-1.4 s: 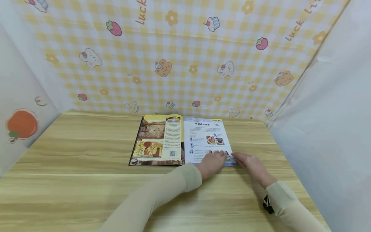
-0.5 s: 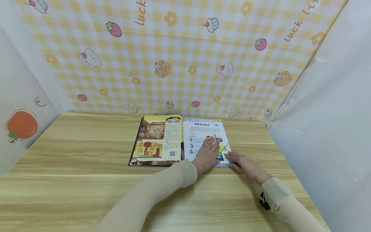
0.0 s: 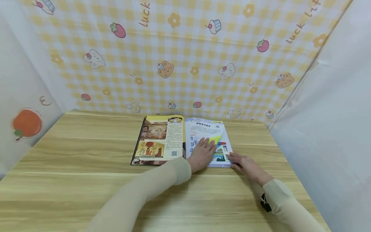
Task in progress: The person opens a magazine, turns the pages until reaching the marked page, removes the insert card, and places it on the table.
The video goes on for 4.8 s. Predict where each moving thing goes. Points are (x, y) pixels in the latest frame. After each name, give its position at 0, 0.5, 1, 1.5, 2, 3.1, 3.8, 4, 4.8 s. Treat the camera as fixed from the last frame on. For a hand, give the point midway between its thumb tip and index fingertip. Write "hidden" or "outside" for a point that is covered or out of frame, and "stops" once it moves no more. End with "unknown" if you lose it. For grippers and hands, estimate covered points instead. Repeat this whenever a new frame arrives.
left hand: (214, 153) (197, 151) (177, 150) (161, 153) (160, 155) (160, 155) (160, 155) (173, 151) (227, 155)
right hand: (228, 162) (228, 162) (229, 161) (229, 161) (229, 162) (233, 162) (233, 160) (234, 159) (235, 158)

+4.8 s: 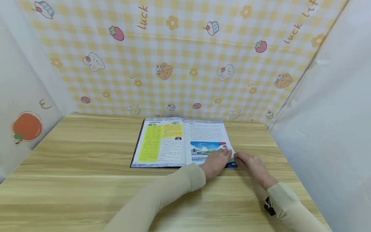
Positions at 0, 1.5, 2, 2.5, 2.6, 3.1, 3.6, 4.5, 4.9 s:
left hand: (227, 155) (203, 155) (183, 155) (164, 158) (163, 158) (160, 159) (160, 159) (160, 159) (164, 156)
right hand: (235, 158) (227, 164) (227, 164) (228, 164) (228, 164) (228, 164) (230, 164) (232, 162) (232, 161)

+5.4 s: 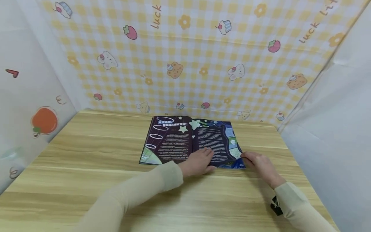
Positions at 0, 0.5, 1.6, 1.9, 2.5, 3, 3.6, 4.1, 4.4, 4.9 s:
left hand: (212, 160) (233, 163) (223, 153) (220, 153) (206, 153) (186, 149) (170, 151) (167, 154) (168, 155) (174, 155)

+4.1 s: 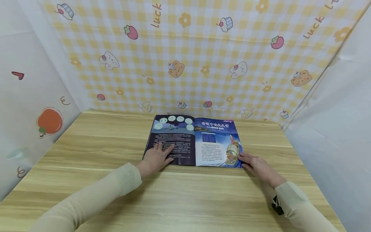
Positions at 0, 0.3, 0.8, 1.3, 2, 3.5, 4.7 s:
left hand: (170, 153) (171, 154) (176, 154) (175, 154) (177, 155) (234, 162) (229, 150)

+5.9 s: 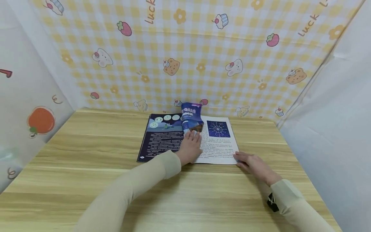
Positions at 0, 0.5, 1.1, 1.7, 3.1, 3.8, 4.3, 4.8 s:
left hand: (200, 144) (184, 144) (167, 147) (159, 153) (185, 158) (199, 158) (223, 162) (233, 157)

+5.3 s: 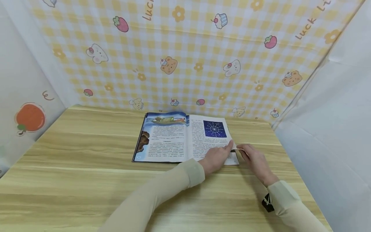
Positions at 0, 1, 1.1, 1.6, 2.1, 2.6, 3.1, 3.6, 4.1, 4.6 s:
left hand: (228, 148) (186, 135) (180, 135) (160, 142) (154, 150) (153, 152) (154, 154) (166, 152) (218, 160) (227, 151)
right hand: (238, 151) (228, 161) (229, 161) (229, 161) (229, 161) (230, 160) (234, 162) (236, 158) (237, 158) (238, 155)

